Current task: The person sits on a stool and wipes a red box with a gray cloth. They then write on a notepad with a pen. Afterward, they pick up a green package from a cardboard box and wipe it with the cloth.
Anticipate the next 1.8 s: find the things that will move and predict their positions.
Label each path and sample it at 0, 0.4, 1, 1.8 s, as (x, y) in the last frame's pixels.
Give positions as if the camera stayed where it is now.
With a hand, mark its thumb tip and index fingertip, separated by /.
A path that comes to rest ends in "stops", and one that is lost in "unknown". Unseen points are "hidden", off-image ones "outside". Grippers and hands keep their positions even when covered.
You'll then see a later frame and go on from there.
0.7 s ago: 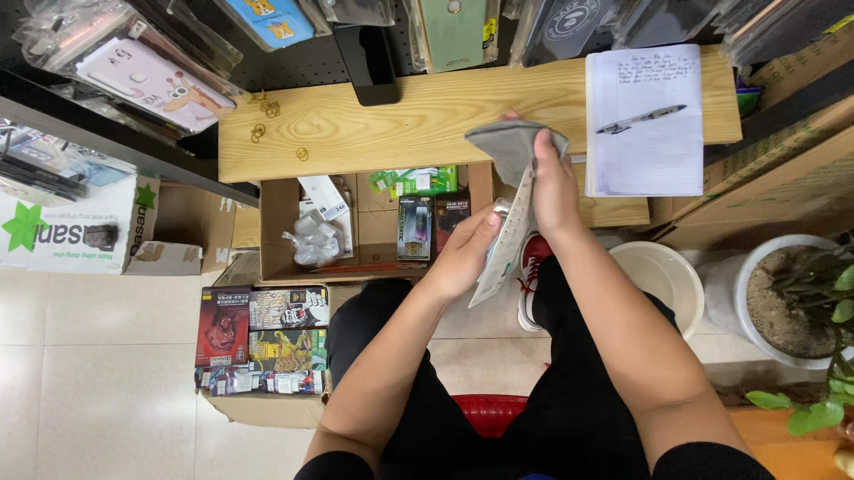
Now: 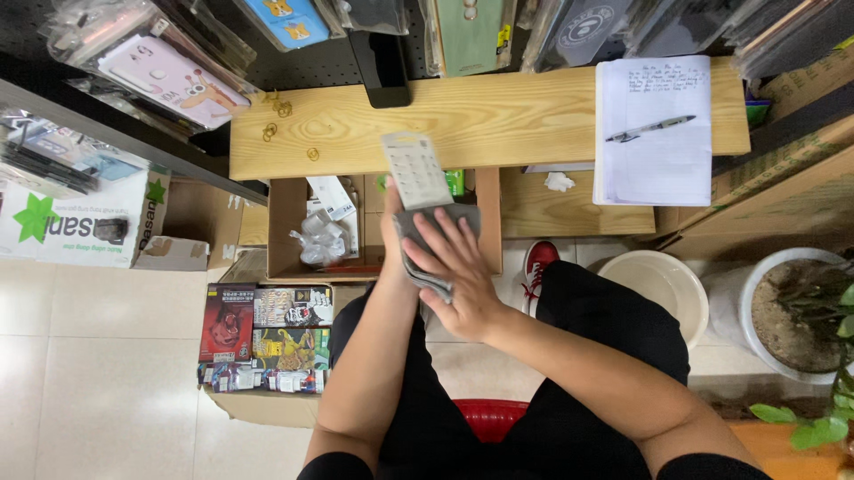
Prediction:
gray cloth: (438, 240) (491, 184) (558, 160) (569, 154)
green and white blister package: (419, 193) (490, 246) (434, 194) (456, 120)
left hand: (397, 176)/(427, 177) (482, 208)/(511, 217) (428, 163)/(447, 176) (469, 174)/(459, 135)
right hand: (425, 297)/(404, 249) (493, 210)/(473, 164) (613, 117)/(587, 129) (635, 108)/(600, 115)

